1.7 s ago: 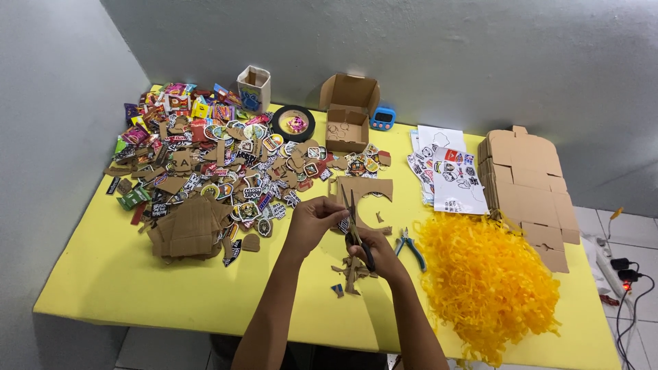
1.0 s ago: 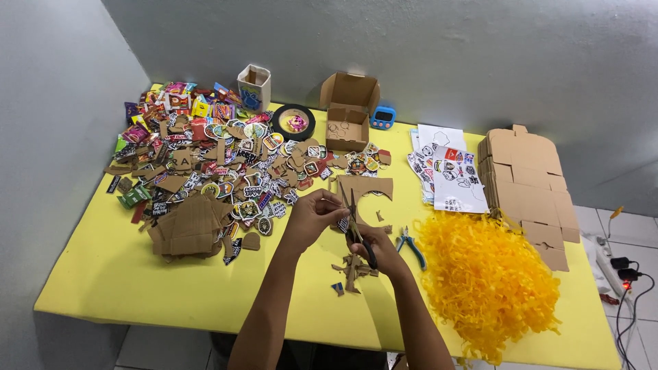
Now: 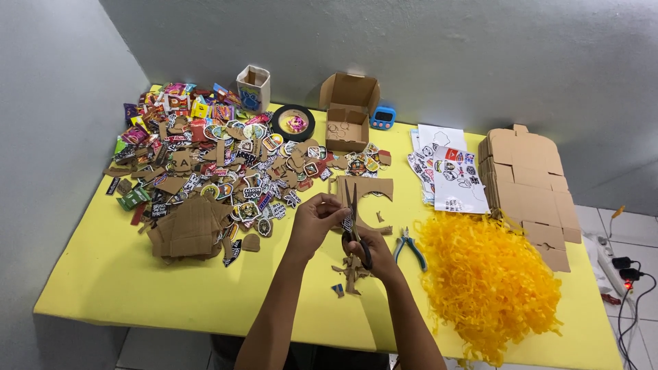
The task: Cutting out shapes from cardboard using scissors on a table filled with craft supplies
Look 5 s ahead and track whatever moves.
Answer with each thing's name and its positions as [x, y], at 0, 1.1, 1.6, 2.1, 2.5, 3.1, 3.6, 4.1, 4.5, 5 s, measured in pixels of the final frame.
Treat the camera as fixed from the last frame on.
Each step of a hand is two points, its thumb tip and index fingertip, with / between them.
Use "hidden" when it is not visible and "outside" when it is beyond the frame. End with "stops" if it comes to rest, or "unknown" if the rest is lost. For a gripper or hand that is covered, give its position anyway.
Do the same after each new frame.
right hand: [344, 239]/[345, 250] [347, 249]/[346, 248] [344, 248]/[341, 233] [336, 250]/[334, 233] [342, 251]/[335, 232] [342, 252]/[336, 236] [343, 250]/[335, 235] [344, 247]/[337, 241] [345, 250]/[338, 236] [350, 253]/[343, 238]

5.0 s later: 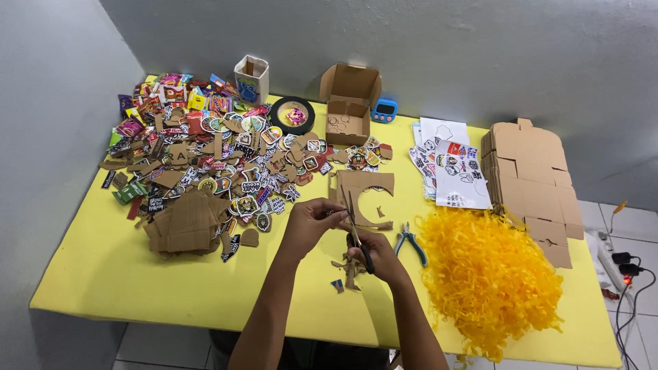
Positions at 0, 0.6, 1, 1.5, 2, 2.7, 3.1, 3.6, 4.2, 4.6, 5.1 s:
black-handled scissors: [354, 231] [358, 232] [364, 227] [382, 216] [391, 213] [393, 210] [380, 210] [372, 209] stops
small cardboard piece with black-and-white sticker: [340, 213] [342, 213] [328, 208] hidden hidden hidden hidden hidden hidden hidden hidden
left hand: [348, 216]/[347, 208] [347, 217]/[347, 207] [337, 210]/[334, 204] [317, 211]/[312, 198] [347, 249]/[348, 244] [349, 213]/[344, 200] [346, 209]/[341, 198] stops
right hand: [348, 250]/[341, 234] [348, 249]/[340, 232] [355, 240]/[349, 236] [366, 218]/[385, 202] [371, 219]/[395, 203] [364, 218]/[403, 202] [364, 230]/[393, 200] [362, 233]/[384, 203] [361, 230]/[385, 203] [365, 224]/[384, 206] [372, 223]/[384, 208]

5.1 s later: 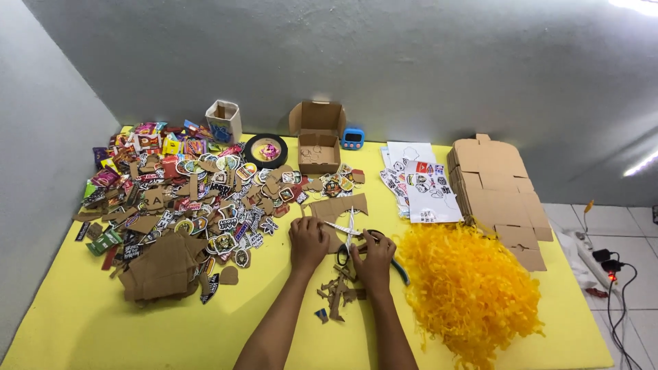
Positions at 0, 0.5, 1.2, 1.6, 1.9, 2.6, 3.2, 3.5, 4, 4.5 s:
black-handled scissors: [351, 234] [346, 234] [340, 218] stops
white sticker sheet with logo stickers: [432, 192] [432, 192] [429, 188] [429, 187] [394, 174] [348, 177] [344, 175] [347, 177] [343, 185] [347, 184]
small blue-lettered sticker: [439, 170] [439, 170] hidden hidden hidden [317, 157] [310, 165] [310, 168] [308, 168] [314, 165]
left hand: [322, 235]/[319, 225] [321, 235]/[320, 227] [322, 235]/[318, 226] [320, 233]/[318, 223] [321, 233]/[319, 224] [317, 191]/[312, 184] [316, 200]/[313, 192] [316, 202]/[313, 192] [306, 201]/[305, 193] [310, 199]/[306, 191]
right hand: [354, 247]/[364, 231] [365, 242]/[366, 231] [418, 201]/[432, 205] [416, 200]/[428, 191] [399, 191]/[406, 183] [382, 189]/[389, 176] [355, 191]/[353, 184] [365, 191]/[363, 186] [379, 192]/[385, 183] [373, 184]/[377, 181]

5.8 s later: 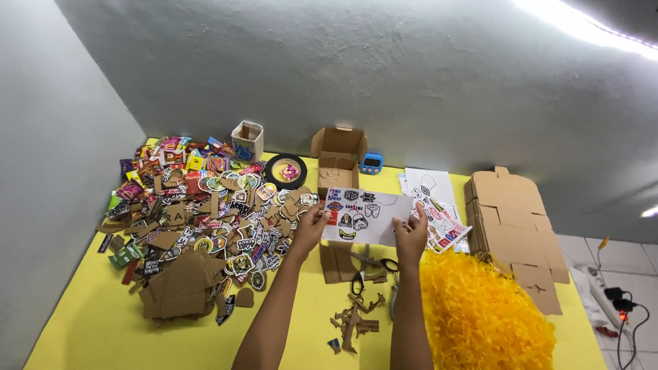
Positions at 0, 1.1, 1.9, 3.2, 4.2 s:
white sticker sheet with logo stickers: [367, 217] [368, 245] stops
small blue-lettered sticker: [334, 194] [359, 208] [352, 208] [351, 217] [359, 219]
left hand: [329, 212]/[331, 205] [362, 215]/[357, 207] [351, 211]/[349, 212] [353, 225]/[355, 218] [354, 230]/[358, 221]
right hand: [395, 221]/[418, 205] [365, 211]/[359, 211] [353, 213]/[351, 210] [354, 219]/[355, 218] [368, 220]/[362, 218]

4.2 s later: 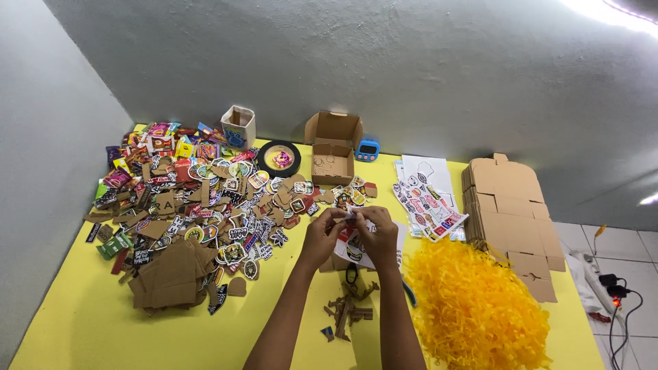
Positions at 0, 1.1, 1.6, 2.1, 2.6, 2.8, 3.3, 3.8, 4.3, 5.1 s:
white sticker sheet with logo stickers: [362, 239] [362, 238] [368, 224] [363, 203] [354, 190] [353, 191] [350, 196] [353, 195] [357, 193] [358, 228]
left hand: [345, 225]/[348, 215] [337, 226]/[344, 213] [344, 229]/[337, 217] [339, 220]/[342, 219] [341, 222]/[342, 225] [335, 224]/[337, 224] [328, 226]/[330, 226] [329, 219]/[329, 220] [329, 216]/[330, 217] [354, 221]/[358, 214]
right hand: [359, 214]/[353, 213] [359, 221]/[352, 215] [345, 220]/[346, 218] [354, 220]/[354, 218] [348, 215]/[350, 213] [355, 213]/[353, 216] [356, 219]/[355, 219] [356, 221]/[356, 213] [352, 218]/[351, 202] [357, 212]/[357, 211]

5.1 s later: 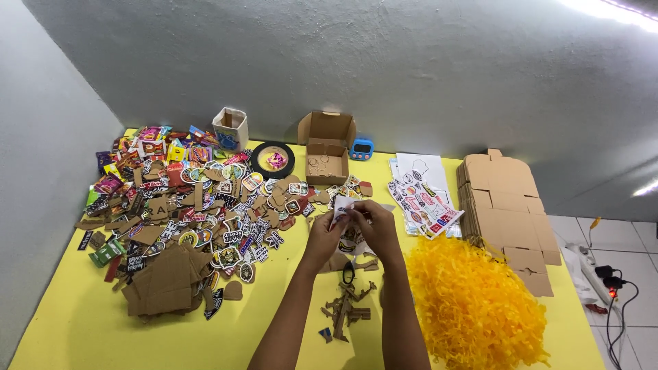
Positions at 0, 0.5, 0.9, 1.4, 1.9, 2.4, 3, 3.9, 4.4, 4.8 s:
white sticker sheet with logo stickers: [353, 226] [352, 228] [351, 228] [351, 228] [347, 226] [353, 221] [346, 226] [438, 216] stops
small blue-lettered sticker: [342, 210] [346, 209] [344, 208] [345, 205] [347, 203] [345, 205] [349, 206] [402, 201] [381, 211] [367, 214]
left hand: [348, 219]/[352, 212] [350, 218]/[355, 214] [344, 217]/[345, 223] [343, 215]/[347, 217] [333, 210]/[343, 217] [346, 217]/[346, 213] [348, 221]/[346, 219] [396, 210]/[380, 190] [375, 209]/[377, 207] [359, 212]/[361, 210]
right hand: [351, 211]/[352, 209] [352, 211]/[350, 212] [348, 210]/[348, 211] [351, 207]/[348, 212] [352, 206]/[347, 210] [350, 209]/[347, 211] [356, 207]/[354, 212] [405, 208]/[401, 204] [378, 217]/[377, 213] [367, 221]/[389, 187]

